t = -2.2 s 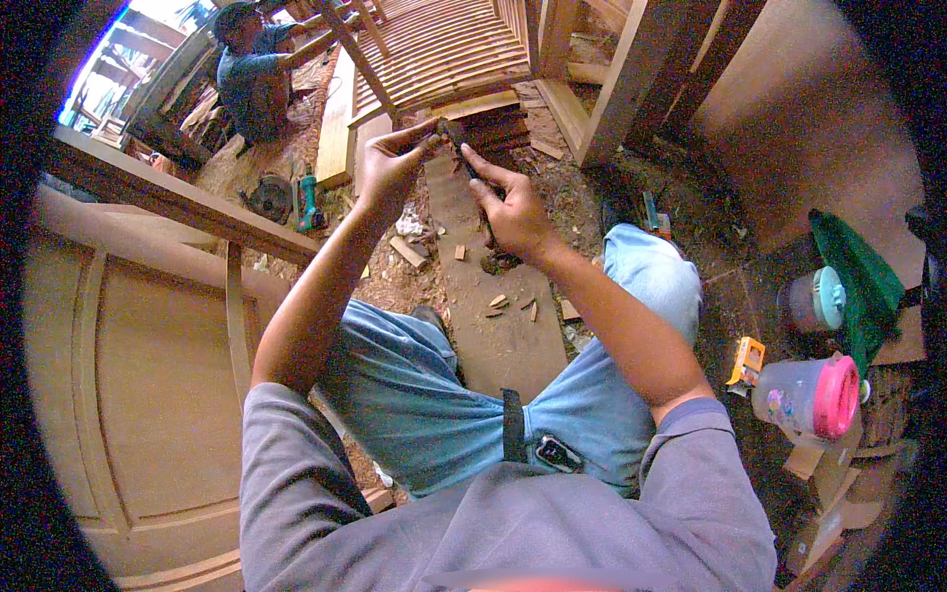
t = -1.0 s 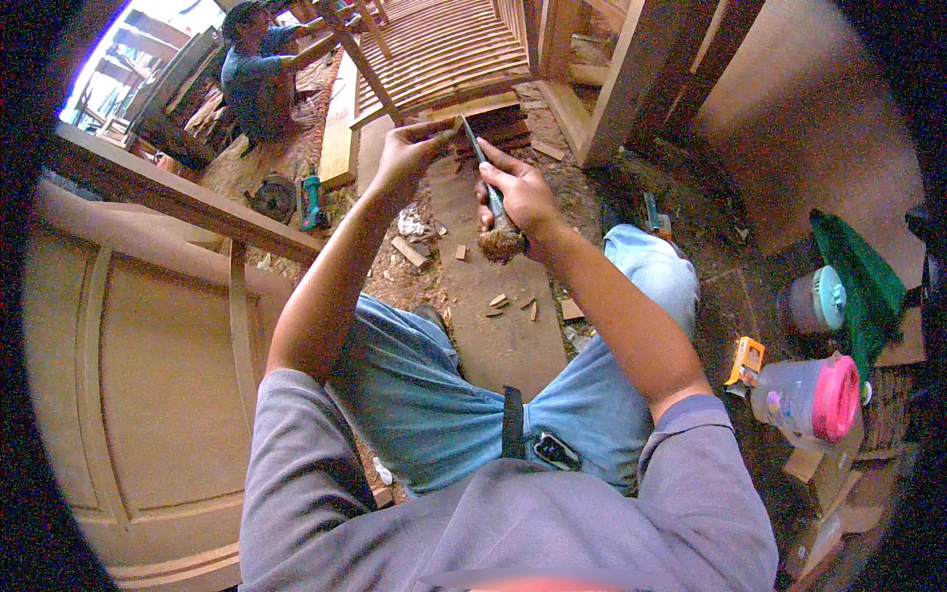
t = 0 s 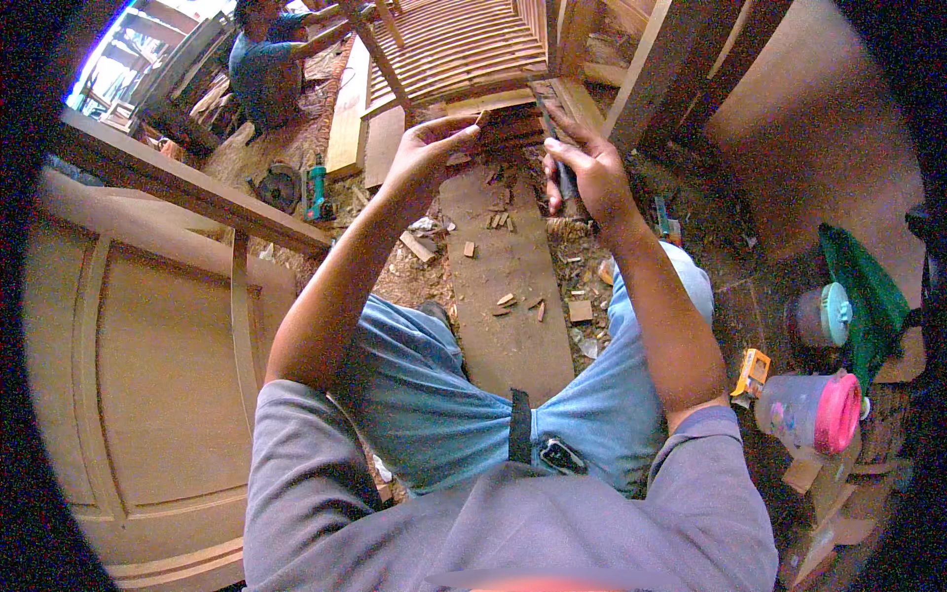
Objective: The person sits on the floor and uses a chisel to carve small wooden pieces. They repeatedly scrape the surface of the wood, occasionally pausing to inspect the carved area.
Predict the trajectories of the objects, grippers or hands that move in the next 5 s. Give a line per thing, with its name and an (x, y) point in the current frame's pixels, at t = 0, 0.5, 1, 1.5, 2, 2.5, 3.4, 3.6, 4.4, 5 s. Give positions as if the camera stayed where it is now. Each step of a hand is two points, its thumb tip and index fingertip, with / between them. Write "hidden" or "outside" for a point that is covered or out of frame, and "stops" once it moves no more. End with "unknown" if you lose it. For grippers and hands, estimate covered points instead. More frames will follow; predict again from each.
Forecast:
chisel with frayed wooden handle: (559, 163) (514, 178) (511, 177) (506, 182) (506, 184) (506, 183) (500, 182) (523, 176) (510, 180) (499, 177)
small wooden peg: (482, 120) (469, 113) (466, 114) (469, 122) (470, 120) (471, 119) (473, 121) (486, 134) (460, 119) (460, 111)
left hand: (477, 130)/(483, 123) (465, 122)/(469, 119) (466, 123)/(469, 119) (461, 137)/(466, 127) (463, 134)/(459, 127) (462, 133)/(459, 127) (467, 136)/(462, 136) (478, 145)/(481, 142) (459, 124)/(451, 125) (455, 119)/(458, 121)
right hand: (550, 143)/(545, 107) (509, 185)/(497, 147) (506, 181)/(496, 142) (503, 182)/(494, 149) (496, 181)/(490, 149) (500, 181)/(491, 147) (495, 180)/(489, 152) (519, 150)/(516, 133) (501, 177)/(490, 146) (494, 176)/(486, 146)

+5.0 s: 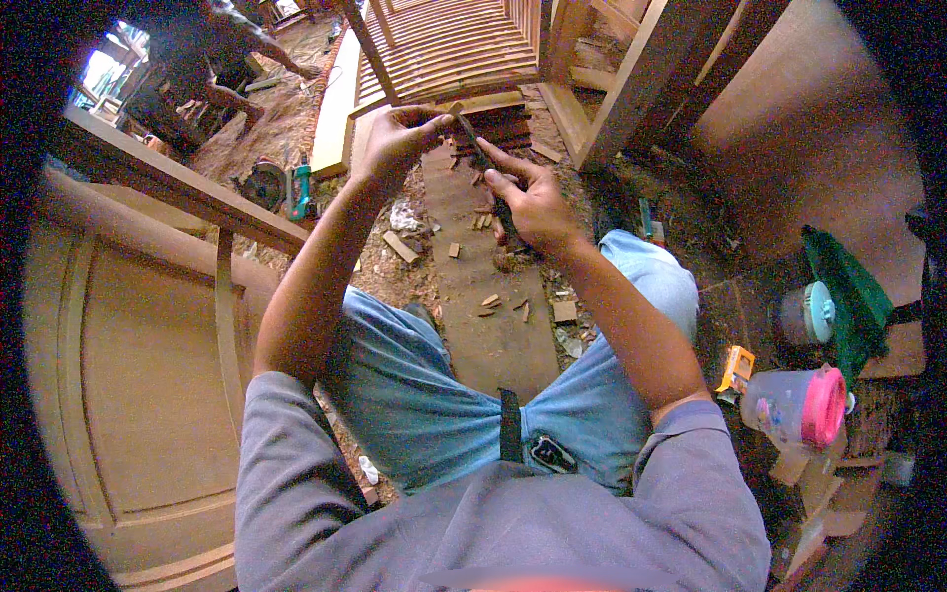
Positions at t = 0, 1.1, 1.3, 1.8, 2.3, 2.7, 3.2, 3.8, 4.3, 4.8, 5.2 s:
chisel with frayed wooden handle: (491, 178) (536, 155) (517, 166) (508, 172) (655, 133) (527, 151) (533, 159) (560, 128) (522, 199) (507, 188) (501, 192)
small wooden peg: (454, 111) (470, 116) (464, 108) (457, 109) (524, 149) (455, 105) (445, 104) (448, 91) (439, 113) (446, 119) (459, 124)
left hand: (449, 119)/(451, 122) (464, 122)/(465, 130) (457, 118)/(460, 122) (454, 118)/(457, 121) (517, 158)/(516, 155) (450, 117)/(450, 116) (445, 119)/(441, 108) (439, 96)/(448, 102) (431, 119)/(437, 119) (433, 123)/(441, 122) (450, 127)/(456, 130)
right hand: (487, 177)/(479, 146) (530, 146)/(520, 118) (507, 161)/(495, 132) (504, 170)/(491, 144) (665, 106)/(671, 92) (525, 156)/(516, 118) (531, 156)/(526, 120) (566, 152)/(551, 112) (503, 196)/(509, 152) (502, 201)/(502, 148) (497, 205)/(492, 155)

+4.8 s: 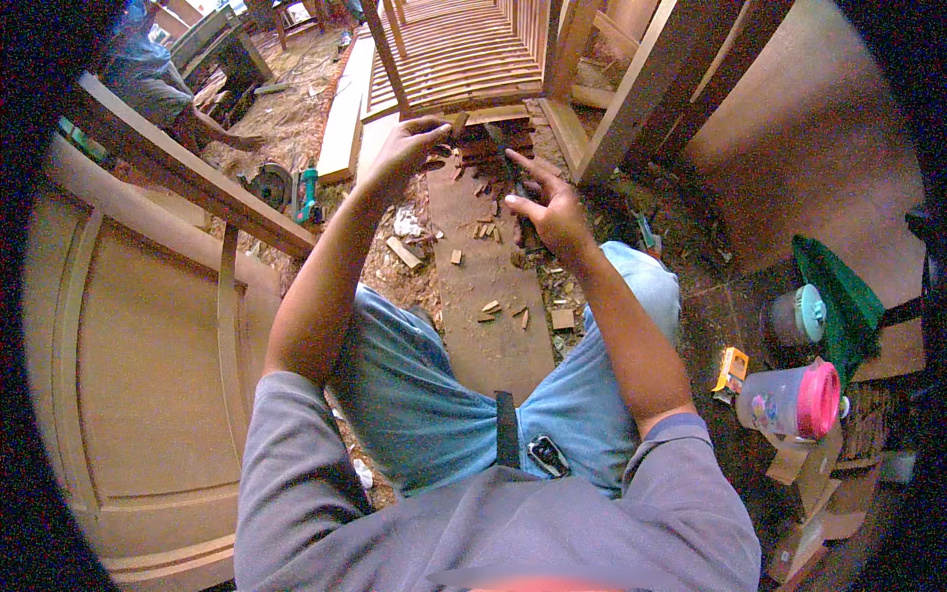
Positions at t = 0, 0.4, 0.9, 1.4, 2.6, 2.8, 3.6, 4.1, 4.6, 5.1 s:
chisel with frayed wooden handle: (515, 189) (510, 192) (511, 191) (515, 191) (730, 280) (730, 294) (714, 294) (711, 293) stops
small wooden peg: (459, 124) (472, 129) (476, 128) (477, 129) (697, 271) hidden hidden hidden hidden hidden
left hand: (448, 127)/(454, 128) (464, 131)/(468, 135) (474, 139)/(471, 137) (477, 137)/(469, 132) (693, 271)/(695, 258) (681, 286)/(683, 274) (663, 302)/(669, 289) (664, 299)/(669, 288) (664, 299)/(670, 286) (669, 304)/(675, 291)
right hand: (510, 201)/(511, 153) (506, 204)/(502, 157) (506, 206)/(501, 162) (515, 206)/(511, 159) (735, 251)/(738, 254) (737, 263)/(740, 272) (752, 265)/(724, 270) (745, 266)/(718, 270) stops

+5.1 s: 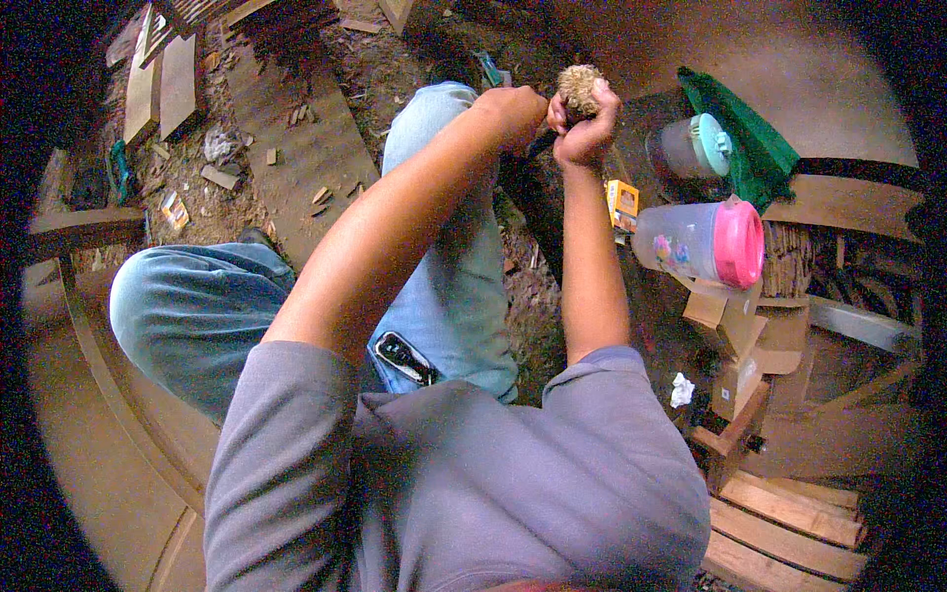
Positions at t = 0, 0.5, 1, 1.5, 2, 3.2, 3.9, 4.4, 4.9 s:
left hand: (524, 139)/(530, 124) (533, 132)/(534, 127) (537, 135)/(539, 127) (548, 129)/(540, 128) (542, 134)/(539, 130) stops
right hand: (616, 86)/(580, 84) (622, 90)/(584, 91) (627, 94)/(585, 93) (618, 90)/(576, 103) (613, 88)/(575, 97) (611, 85)/(575, 92) (622, 96)/(583, 96) (627, 97)/(586, 103) (632, 95)/(589, 96)

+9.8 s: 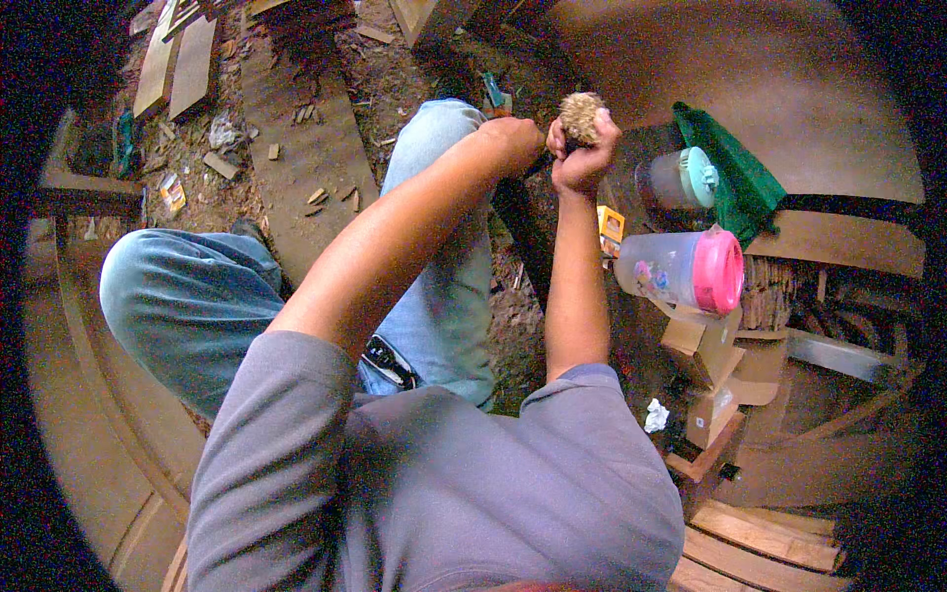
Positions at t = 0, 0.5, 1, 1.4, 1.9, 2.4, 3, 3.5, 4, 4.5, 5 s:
chisel with frayed wooden handle: (567, 139) (567, 136) (567, 141) (571, 139) (573, 143) (573, 143) (577, 158) (574, 230) (535, 251) (630, 217) outside
small wooden peg: hidden hidden hidden hidden hidden hidden hidden (542, 116) (456, 10) outside outside
left hand: (526, 156)/(526, 153) (532, 154)/(532, 152) (530, 156)/(528, 153) (529, 154)/(528, 152) (528, 156)/(527, 153) (531, 157)/(530, 154) (530, 156)/(527, 151) (539, 123)/(525, 113) (449, 25)/(448, 26) outside outside
right hand: (614, 120)/(582, 119) (615, 115)/(577, 116) (609, 116)/(573, 117) (617, 118)/(578, 120) (623, 122)/(583, 120) (621, 125)/(586, 120) (624, 143)/(588, 137) (621, 260)/(596, 229) (564, 274)/(544, 257) (622, 222)/(621, 192) (390, 7)/outside

